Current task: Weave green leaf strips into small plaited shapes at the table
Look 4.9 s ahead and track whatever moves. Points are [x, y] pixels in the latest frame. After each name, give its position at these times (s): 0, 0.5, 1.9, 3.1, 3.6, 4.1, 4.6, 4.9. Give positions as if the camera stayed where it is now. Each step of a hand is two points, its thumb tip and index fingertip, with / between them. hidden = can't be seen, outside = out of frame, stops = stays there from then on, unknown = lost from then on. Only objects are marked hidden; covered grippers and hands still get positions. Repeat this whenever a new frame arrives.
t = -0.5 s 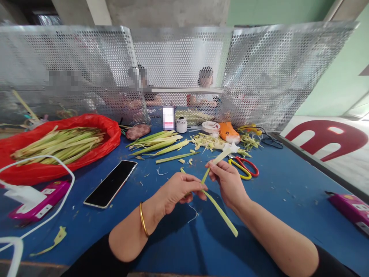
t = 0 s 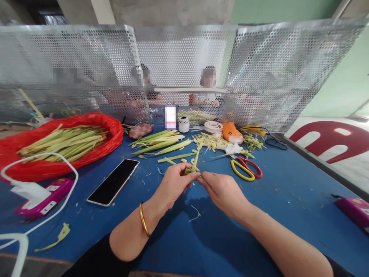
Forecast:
partly woven green leaf strips: [192, 172] [186, 167] [200, 184] [205, 189] [205, 182] [199, 176] [198, 183] [200, 186]
left hand: [202, 174]/[198, 173] [194, 166]/[190, 168] [202, 185]/[203, 159] [214, 187]/[212, 196] [209, 177]/[209, 188] [200, 170]/[199, 173] [204, 179]/[200, 186] [205, 184]/[203, 190]
right hand: [200, 180]/[207, 190] [205, 178]/[211, 190] [201, 178]/[201, 184] [202, 175]/[209, 179] [205, 166]/[201, 177] [201, 177]/[203, 180] [205, 178]/[202, 181] [209, 180]/[202, 183]

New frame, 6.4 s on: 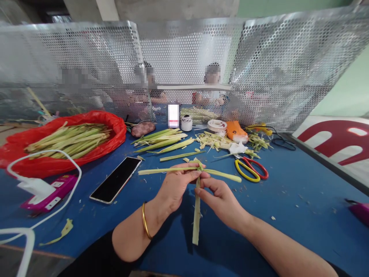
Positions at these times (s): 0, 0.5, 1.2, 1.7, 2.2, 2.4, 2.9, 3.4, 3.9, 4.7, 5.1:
partly woven green leaf strips: [199, 168] [199, 166] [196, 170] [205, 183] [206, 186] [206, 188] [214, 200] [214, 204] [213, 191] [208, 186] [199, 173]
left hand: [204, 171]/[204, 168] [204, 170]/[203, 170] [201, 169]/[200, 173] [211, 178]/[209, 186] [211, 186]/[209, 193] [211, 187]/[209, 194] [219, 203]/[220, 212] [220, 205]/[222, 216] [216, 185]/[219, 197] [211, 184]/[210, 191] [207, 176]/[201, 180]
right hand: [196, 187]/[204, 199] [204, 175]/[205, 182] [203, 179]/[206, 192] [208, 172]/[210, 178] [208, 172]/[210, 177] [206, 170]/[212, 186] [200, 182]/[206, 187] [204, 177]/[210, 183] [214, 163]/[210, 166] [208, 168]/[214, 179] [208, 180]/[213, 190]

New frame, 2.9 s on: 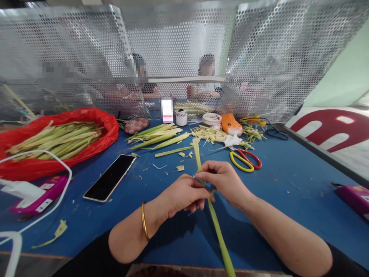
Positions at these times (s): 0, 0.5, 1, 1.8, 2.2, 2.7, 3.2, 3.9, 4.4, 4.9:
partly woven green leaf strips: [208, 192] [208, 196] [207, 183] [202, 178] [193, 167] [193, 168] [200, 178] [203, 188] [196, 178] [181, 162]
left hand: [213, 194]/[214, 203] [214, 196]/[216, 207] [210, 177]/[213, 189] [205, 176]/[205, 184] [201, 169]/[195, 173] [198, 164]/[199, 174] [207, 176]/[205, 182] [212, 190]/[208, 195] [203, 174]/[203, 183] [185, 156]/[190, 159]
right hand: [194, 175]/[200, 180] [198, 170]/[204, 176] [208, 156]/[204, 159] [201, 161]/[207, 171] [202, 173]/[207, 183] [199, 167]/[204, 181] [200, 166]/[204, 171] [200, 170]/[199, 170] [198, 184]/[196, 187] [192, 192]/[185, 190]

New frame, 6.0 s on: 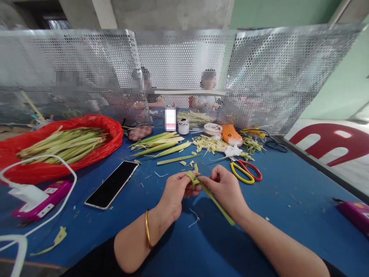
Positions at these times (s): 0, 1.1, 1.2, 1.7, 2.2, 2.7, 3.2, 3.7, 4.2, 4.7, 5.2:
partly woven green leaf strips: [194, 178] [199, 178] [200, 178] [197, 173] [197, 175] [193, 172] [193, 174] [194, 174] [194, 173] [199, 176] [209, 195]
left hand: [197, 173]/[200, 176] [203, 174]/[204, 179] [202, 176]/[207, 176] [203, 175]/[203, 171] [203, 176]/[205, 173] [200, 176]/[199, 175] [199, 178]/[199, 177] [200, 177]/[197, 176] [198, 178]/[197, 176] [201, 182]/[200, 185] [204, 200]/[206, 208]
right hand: [201, 176]/[213, 182] [202, 174]/[206, 179] [203, 174]/[206, 178] [203, 169]/[204, 181] [203, 176]/[202, 171] [206, 169]/[207, 173] [210, 170]/[210, 181] [220, 160]/[216, 165] [204, 174]/[210, 190] [202, 177]/[207, 187] [203, 179]/[207, 185]

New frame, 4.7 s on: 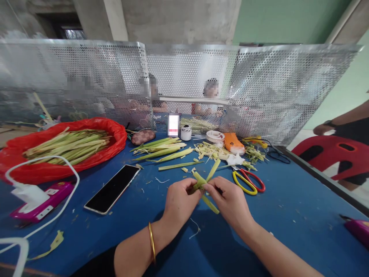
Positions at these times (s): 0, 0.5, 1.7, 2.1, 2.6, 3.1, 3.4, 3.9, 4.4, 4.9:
partly woven green leaf strips: [201, 184] [211, 204] [206, 194] [214, 209] [200, 186] [192, 175] [191, 176] [195, 180] [199, 185] [205, 193]
left hand: [204, 190]/[203, 193] [206, 209]/[208, 218] [215, 200]/[215, 208] [221, 221]/[216, 230] [212, 192]/[208, 199] [202, 182]/[202, 182] [198, 175]/[197, 177] [204, 186]/[202, 183] [204, 183]/[204, 190] [212, 193]/[211, 202]
right hand: [205, 185]/[209, 196] [206, 188]/[210, 193] [211, 173]/[215, 181] [204, 192]/[208, 198] [219, 174]/[216, 175] [194, 196]/[201, 208] [193, 207]/[201, 221] [201, 189]/[208, 202] [208, 181]/[207, 188] [213, 177]/[217, 188]

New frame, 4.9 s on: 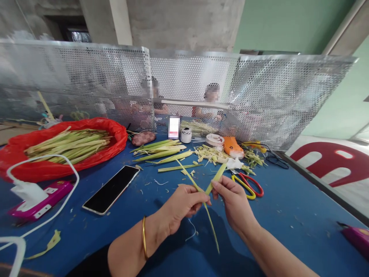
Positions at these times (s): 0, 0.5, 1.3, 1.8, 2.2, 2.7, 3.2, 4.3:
partly woven green leaf strips: [205, 196] [206, 200] [202, 189] [200, 185] [197, 184] [200, 172] stops
left hand: [211, 196]/[210, 205] [209, 189]/[215, 207] [205, 184]/[208, 191] [208, 188]/[208, 185] [205, 185]/[203, 183] [207, 172]/[203, 171] [204, 172]/[200, 171] [203, 173]/[200, 171]
right hand: [212, 180]/[216, 191] [219, 173]/[219, 179] [219, 182]/[216, 184] [196, 200]/[195, 212] [195, 204]/[197, 218] [198, 185]/[197, 197] [197, 183]/[197, 195] [200, 180]/[205, 188]

